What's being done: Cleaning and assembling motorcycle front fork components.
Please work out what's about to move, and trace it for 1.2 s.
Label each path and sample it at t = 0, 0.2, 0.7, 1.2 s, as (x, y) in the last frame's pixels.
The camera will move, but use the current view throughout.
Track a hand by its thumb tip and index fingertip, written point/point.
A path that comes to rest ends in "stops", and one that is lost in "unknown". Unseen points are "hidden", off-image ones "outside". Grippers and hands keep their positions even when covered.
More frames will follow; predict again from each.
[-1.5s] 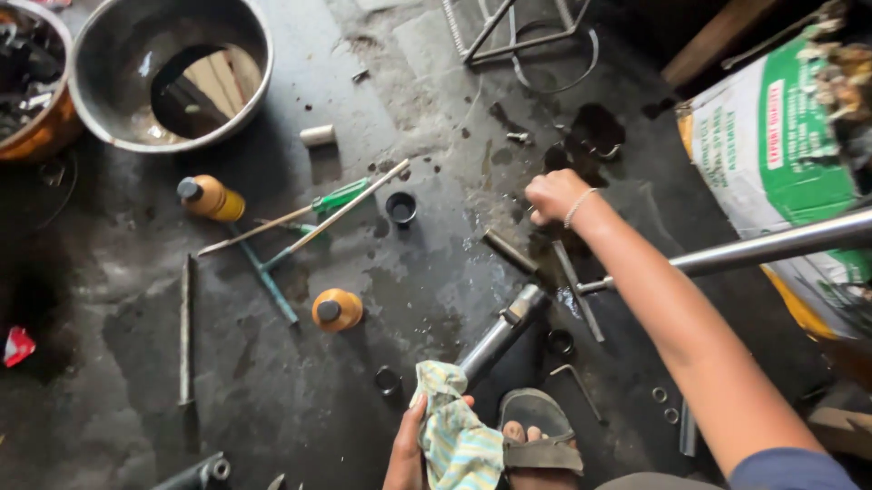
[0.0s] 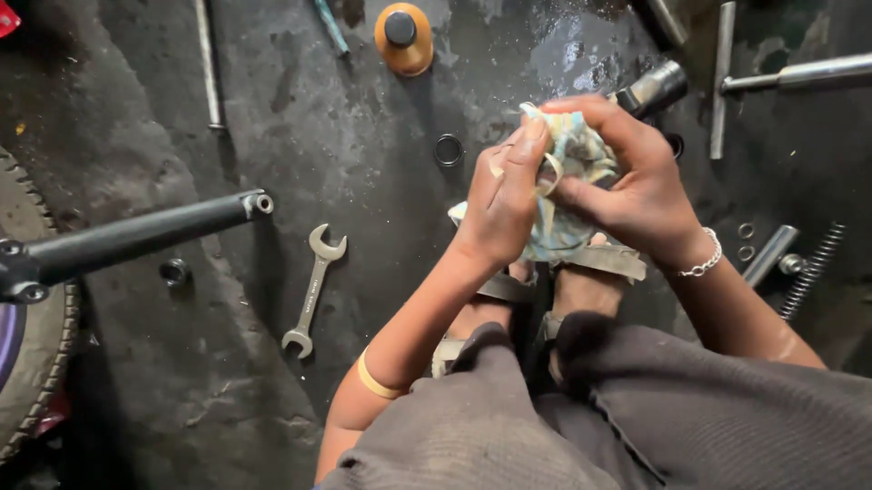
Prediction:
striped cloth rag: (565, 184) (537, 154) (572, 196) hidden
metal bushing ring: (548, 173) (553, 204) (716, 109) hidden
left hand: (534, 132)/(566, 145) (542, 147)/(556, 169) (583, 154)/(579, 88) unknown
right hand: (560, 172)/(562, 115) (573, 166)/(583, 131) (583, 190)/(576, 166) unknown

